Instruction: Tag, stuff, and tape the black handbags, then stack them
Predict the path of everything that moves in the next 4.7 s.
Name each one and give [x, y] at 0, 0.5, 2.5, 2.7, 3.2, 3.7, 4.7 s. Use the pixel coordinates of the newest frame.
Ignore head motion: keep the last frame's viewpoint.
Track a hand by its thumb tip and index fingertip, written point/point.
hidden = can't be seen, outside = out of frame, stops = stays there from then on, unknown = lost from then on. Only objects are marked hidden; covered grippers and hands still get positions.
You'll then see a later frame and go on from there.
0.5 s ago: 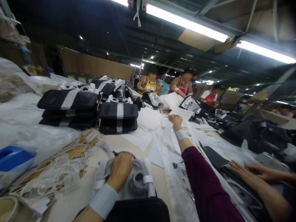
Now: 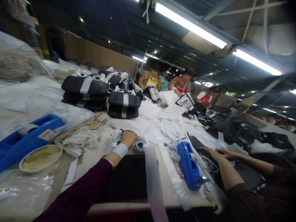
black handbag with wrapped handles: [129, 173] [131, 170] [130, 167] [130, 167] [131, 169] [127, 173] [127, 173]
translucent plastic strip: hidden [190, 192] [123, 127] [126, 131] outside [127, 139] [130, 137]
left hand: [136, 137]/[133, 137] [135, 137]/[132, 137] [123, 128]/[125, 127] [125, 129]/[126, 128] [127, 130]/[131, 128] unknown

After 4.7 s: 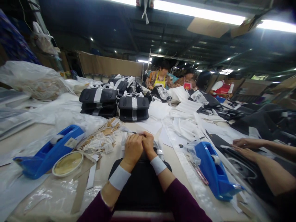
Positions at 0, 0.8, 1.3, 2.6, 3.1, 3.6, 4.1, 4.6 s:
black handbag with wrapped handles: [141, 178] [141, 178] [141, 178] [144, 177] [147, 182] [143, 176] stops
translucent plastic strip: [142, 141] [140, 140] [140, 150] [141, 173] [141, 177] [140, 181] [139, 184] [140, 184]
left hand: [139, 140]/[143, 141] [143, 148]/[143, 145] [143, 148]/[144, 145] [139, 191]/[146, 180] [139, 197]/[145, 182] [138, 193]/[146, 183] [138, 193]/[146, 182] [139, 193]/[146, 180]
right hand: [142, 135]/[142, 139] [141, 135]/[137, 134] [143, 147]/[133, 149] [154, 215]/[143, 208] outside outside outside outside

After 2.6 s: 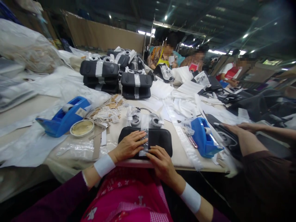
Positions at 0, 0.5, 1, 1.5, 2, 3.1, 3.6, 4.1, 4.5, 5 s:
translucent plastic strip: [144, 136] [143, 140] [143, 141] [143, 142] [143, 142] [143, 142] [142, 140] stops
left hand: [142, 147]/[148, 140] [143, 151]/[147, 142] [142, 149]/[148, 142] [142, 149]/[148, 141] [142, 149]/[148, 141] [140, 148]/[148, 140] [138, 148]/[144, 131] [137, 147]/[145, 131] [137, 147]/[146, 136] [137, 149]/[146, 142]
right hand: [154, 160]/[146, 156] [164, 171]/[158, 169] [163, 177]/[156, 176] [143, 180]/[137, 182] [140, 183]/[135, 184] [145, 140]/[144, 143] [145, 135]/[143, 138] [146, 134]/[144, 137] stops

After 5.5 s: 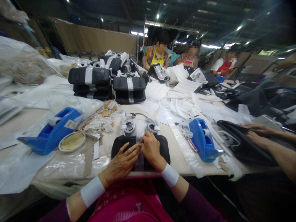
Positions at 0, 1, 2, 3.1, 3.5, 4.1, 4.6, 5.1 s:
translucent plastic strip: [140, 150] [142, 146] [141, 150] [139, 157] [139, 157] [139, 147] stops
right hand: [142, 142]/[142, 144] [227, 139]/[223, 139] [226, 168]/[227, 173] [135, 141]/[137, 141] [132, 142]/[134, 147] [141, 129]/[141, 120] [225, 137]/[221, 137] [224, 145]/[224, 143]

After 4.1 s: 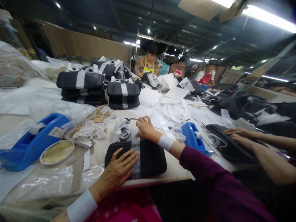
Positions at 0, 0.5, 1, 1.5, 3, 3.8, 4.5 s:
left hand: [133, 168]/[141, 159] [133, 168]/[140, 158] [132, 168]/[141, 159] [132, 168]/[140, 160] [133, 168]/[140, 159] [126, 166]/[136, 157] [114, 149]/[112, 143]
right hand: [136, 135]/[136, 126] [214, 138]/[211, 139] [214, 146]/[213, 145] [203, 162]/[205, 167] [128, 144]/[126, 140] [148, 138]/[149, 127] unknown

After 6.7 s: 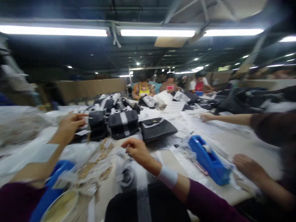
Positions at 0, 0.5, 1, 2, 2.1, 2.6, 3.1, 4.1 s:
hang tag with string: hidden hidden [143, 148] [150, 144] [155, 147] [147, 143] [143, 155] [145, 155]

